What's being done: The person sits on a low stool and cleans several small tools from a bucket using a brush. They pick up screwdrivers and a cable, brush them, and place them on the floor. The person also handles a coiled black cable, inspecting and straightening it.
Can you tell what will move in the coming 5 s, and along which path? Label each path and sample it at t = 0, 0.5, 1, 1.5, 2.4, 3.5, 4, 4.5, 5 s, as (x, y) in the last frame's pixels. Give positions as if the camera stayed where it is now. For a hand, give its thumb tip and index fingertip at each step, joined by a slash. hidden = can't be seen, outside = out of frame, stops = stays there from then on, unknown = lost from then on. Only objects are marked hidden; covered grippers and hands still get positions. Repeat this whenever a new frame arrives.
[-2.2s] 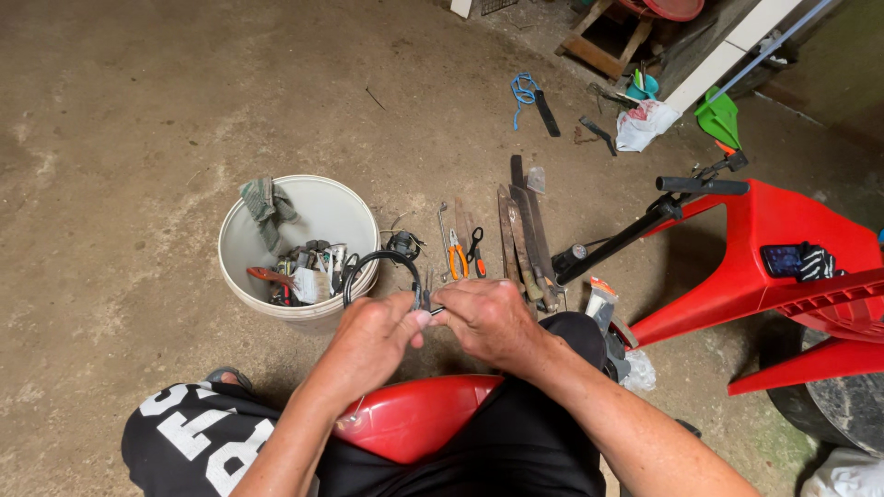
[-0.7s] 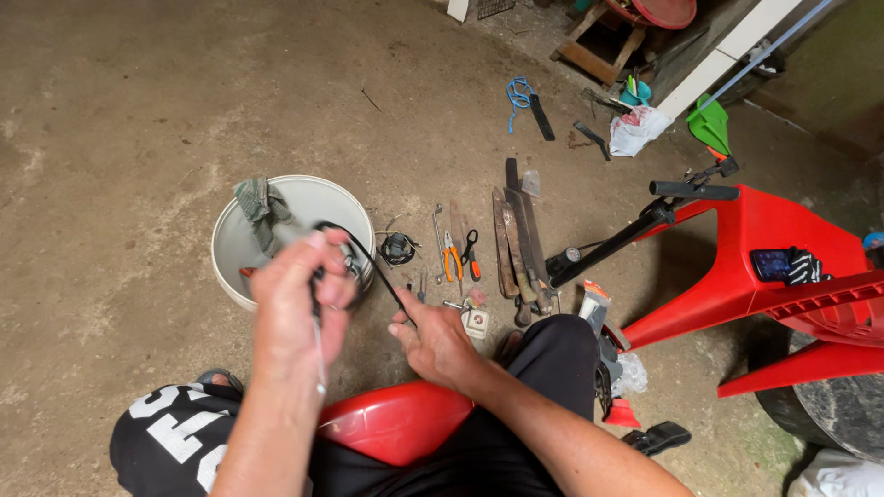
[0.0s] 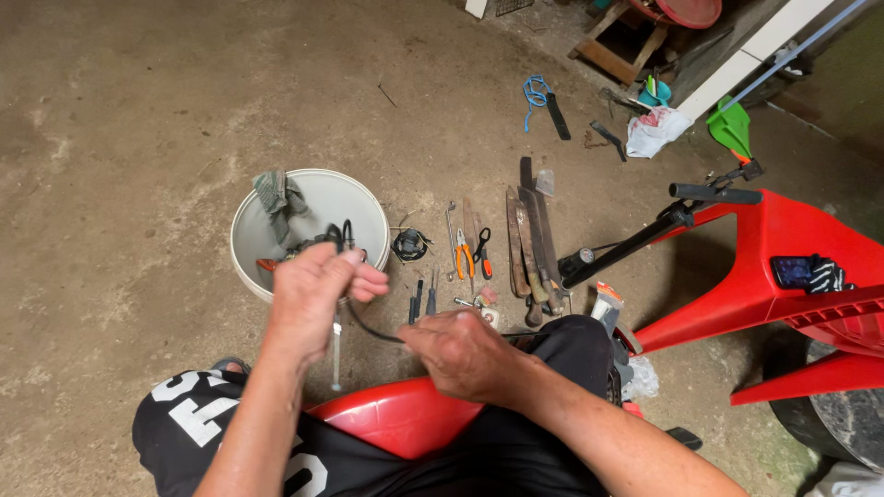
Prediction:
black coiled cable: (348, 283) (392, 298) (408, 292) (375, 267) (390, 280) (429, 294) (427, 295) (392, 274) (417, 288)
left hand: (355, 255)/(367, 265) (396, 296)/(399, 317) (402, 302)/(419, 310) (324, 250)/(355, 257) (352, 267)/(379, 281) (403, 295)/(421, 317) (408, 291)/(425, 311) (368, 265)/(385, 278) (388, 278)/(406, 295)
right hand: (424, 343)/(400, 335) (439, 292)/(435, 283) (441, 266)/(440, 248) (486, 266)/(485, 250) (494, 281)/(490, 279) (439, 304)/(422, 283) (429, 332)/(416, 321) (424, 304)/(414, 305) (439, 275)/(418, 289)

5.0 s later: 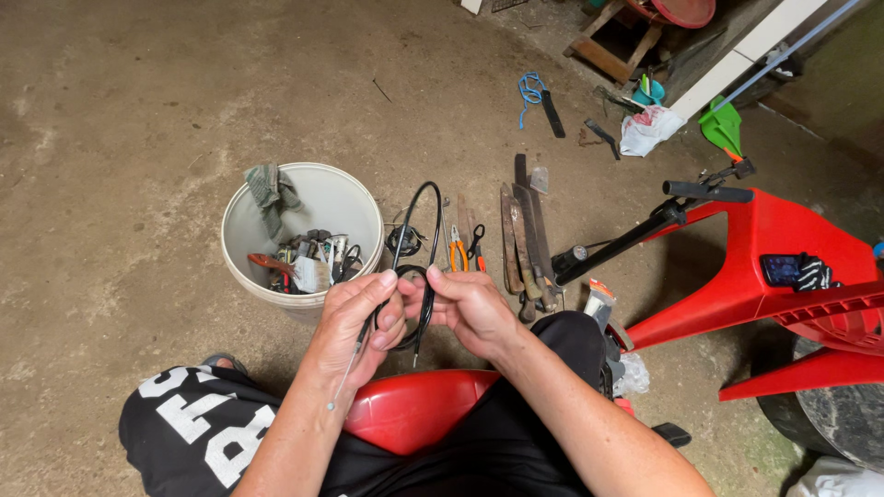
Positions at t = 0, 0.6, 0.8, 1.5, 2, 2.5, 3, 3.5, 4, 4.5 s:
black coiled cable: (414, 283) (384, 284) (325, 293) (386, 281) (426, 306) (438, 316) (439, 323) (440, 322) (426, 296) (344, 229)
left hand: (386, 273)/(404, 290) (375, 277)/(386, 292) (311, 258)/(326, 270) (369, 277)/(387, 292) (426, 311)/(436, 334) (440, 322)/(427, 352) (453, 325)/(427, 343) (453, 330)/(446, 349) (399, 281)/(410, 310) (266, 222)/(311, 245)
right hand: (436, 270)/(415, 284) (512, 213)/(512, 208) (548, 231)/(547, 224) (504, 268)/(512, 245) (442, 313)/(432, 289) (464, 313)/(447, 301) (457, 317)/(448, 312) (452, 320)/(447, 309) (491, 257)/(486, 244) (549, 249)/(559, 255)

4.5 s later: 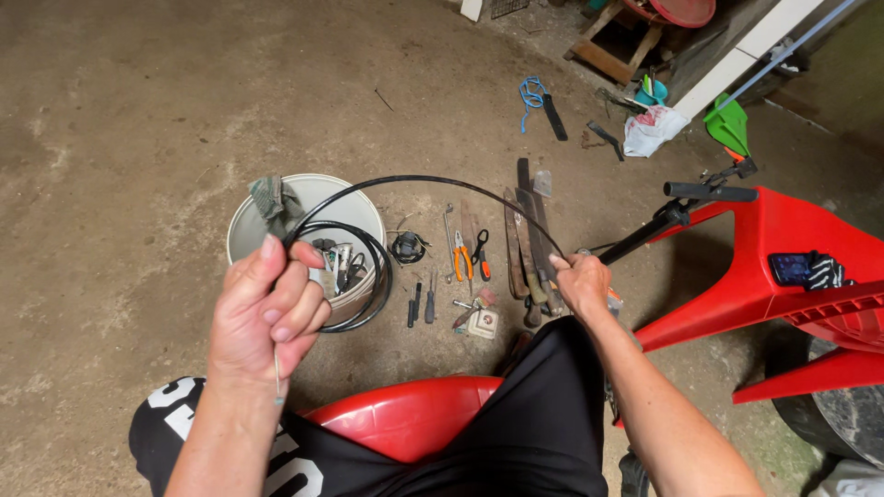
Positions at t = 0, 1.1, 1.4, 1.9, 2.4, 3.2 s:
black coiled cable: (345, 242) (422, 288) (417, 287) (430, 279) (418, 258) (300, 254)
left hand: (265, 237)/(309, 259) (397, 288)/(407, 309) (393, 280)/(413, 295) (424, 302)/(433, 316) (422, 302)/(418, 314) (277, 231)/(292, 258)
right hand: (551, 256)/(561, 263) (431, 272)/(411, 291) (425, 296)/(411, 291) (430, 300)/(408, 291) (419, 308)/(406, 289) (520, 354)/(487, 329)

